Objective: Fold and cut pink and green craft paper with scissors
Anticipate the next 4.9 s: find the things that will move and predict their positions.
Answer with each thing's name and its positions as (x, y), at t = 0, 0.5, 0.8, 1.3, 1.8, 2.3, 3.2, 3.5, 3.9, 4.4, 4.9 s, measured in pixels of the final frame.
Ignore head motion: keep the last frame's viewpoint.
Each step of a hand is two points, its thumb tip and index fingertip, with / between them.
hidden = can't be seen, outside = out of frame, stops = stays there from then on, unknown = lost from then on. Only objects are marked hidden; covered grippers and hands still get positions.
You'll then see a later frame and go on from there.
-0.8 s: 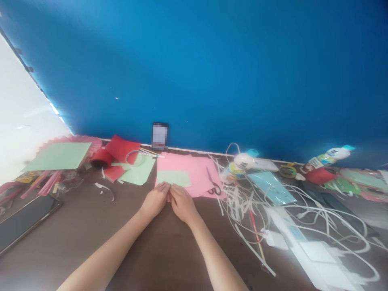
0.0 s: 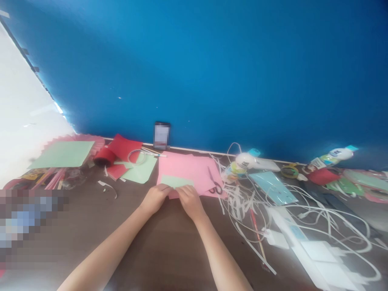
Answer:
left hand: (166, 192)/(172, 192) (167, 191)/(172, 193) (165, 187)/(170, 190) (165, 189)/(168, 191) (163, 188)/(160, 190) (162, 185)/(160, 185) (162, 189)/(166, 191) (163, 187)/(163, 190) (163, 183)/(160, 189) (161, 183)/(160, 182) (160, 183)/(159, 181)
right hand: (180, 192)/(174, 191) (178, 192)/(174, 192) (187, 189)/(181, 189) (189, 191)/(183, 194) (188, 190)/(189, 193) (186, 188)/(189, 191) (185, 192)/(179, 194) (182, 190)/(184, 192) (182, 186)/(187, 191) (187, 183)/(191, 183) (186, 186)/(189, 189)

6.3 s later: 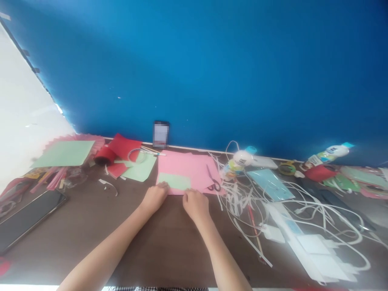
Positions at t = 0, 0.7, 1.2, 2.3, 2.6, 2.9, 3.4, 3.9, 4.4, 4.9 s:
folded light green paper: (174, 181) (185, 177) (176, 178) (175, 175) (175, 176) (174, 176) (173, 175) (171, 173) (172, 173) (173, 177)
left hand: (165, 189)/(168, 191) (168, 189)/(173, 182) (170, 184)/(170, 182) (164, 178)/(166, 177) (161, 175)/(166, 174) (161, 175)/(165, 174) (160, 175)/(163, 174) (159, 176)/(152, 164) (161, 177)/(160, 179) (161, 178)/(158, 179)
right hand: (188, 194)/(185, 197) (185, 182)/(184, 186) (181, 183)/(180, 187) (188, 182)/(187, 187) (188, 182)/(188, 188) (190, 181)/(189, 184) (194, 180)/(194, 175) (184, 185)/(186, 184) (186, 184)/(187, 183) (185, 184)/(188, 187)

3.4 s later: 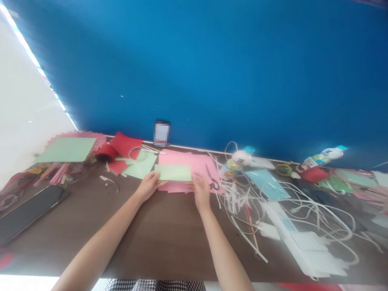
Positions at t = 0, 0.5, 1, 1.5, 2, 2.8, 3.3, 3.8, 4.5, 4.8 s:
folded light green paper: (173, 173) (171, 170) (172, 171) (173, 174) (173, 172) (171, 172) (173, 176) (181, 178) (182, 177) (181, 175)
left hand: (160, 172)/(164, 172) (160, 173)/(153, 161) (161, 174)/(160, 176) (161, 175)/(158, 176) (161, 173)/(155, 167) (162, 171)/(165, 172) (168, 177)/(167, 173) (172, 181)/(172, 182) (178, 187)/(177, 189) (173, 181)/(172, 179)
right hand: (193, 178)/(194, 173) (184, 183)/(185, 182) (185, 182)/(187, 180) (185, 182)/(187, 185) (185, 181)/(188, 183) (185, 180)/(188, 177) (181, 181)/(185, 176) (178, 182)/(177, 187) (199, 176)/(195, 187) (196, 177)/(191, 184)

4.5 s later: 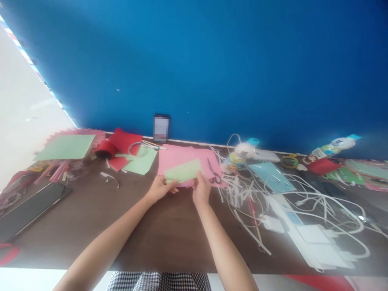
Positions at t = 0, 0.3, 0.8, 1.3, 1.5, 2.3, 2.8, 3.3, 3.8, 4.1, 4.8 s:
folded light green paper: (183, 171) (182, 169) (169, 168) (169, 168) (170, 167) (169, 168) (173, 168) (179, 169) (179, 168) (177, 170) (179, 176)
left hand: (179, 181)/(178, 184) (173, 176)/(172, 174) (163, 169)/(157, 173) (154, 161)/(157, 163) (155, 162)/(154, 166) (158, 167)/(154, 163) (159, 168)/(155, 169) (165, 172)/(163, 163) (165, 170)/(158, 158) (170, 174)/(166, 166) (174, 180)/(168, 165)
right hand: (200, 170)/(196, 181) (197, 172)/(192, 178) (176, 178)/(175, 183) (174, 180)/(170, 186) (175, 180)/(171, 185) (183, 176)/(183, 175) (188, 175)/(187, 176) (189, 174)/(184, 172) (188, 173)/(188, 173) (185, 175)/(183, 175) (179, 177)/(178, 185)

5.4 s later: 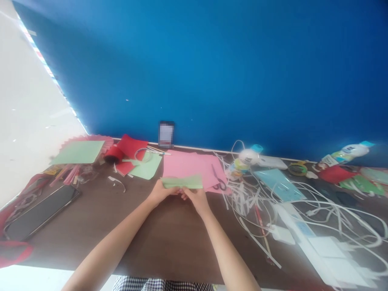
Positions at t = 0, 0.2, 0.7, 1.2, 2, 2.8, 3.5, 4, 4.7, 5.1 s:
folded light green paper: (182, 183) (183, 185) (179, 178) (179, 178) (178, 182) (181, 175) stops
left hand: (179, 188)/(179, 183) (180, 189)/(178, 181) (178, 187)/(176, 183) (172, 181)/(170, 175) (169, 180)/(165, 170) (163, 173)/(165, 174) (169, 179)/(170, 172) (168, 178)/(169, 171) (168, 183)/(169, 167) (173, 184)/(166, 163)
right hand: (183, 187)/(182, 190) (181, 189)/(180, 190) (192, 185)/(192, 191) (185, 186)/(186, 187) (187, 187)/(186, 188) (189, 185)/(190, 188) (190, 183)/(190, 182) (191, 184)/(191, 180) (189, 184)/(193, 177) (185, 186)/(188, 176)

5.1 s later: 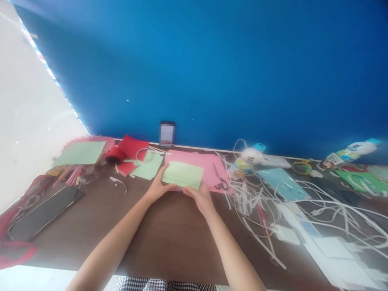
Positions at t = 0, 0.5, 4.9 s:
folded light green paper: (183, 175) (181, 179) (166, 182)
left hand: (175, 185)/(168, 163) (175, 184)/(163, 164) (168, 172)/(168, 173)

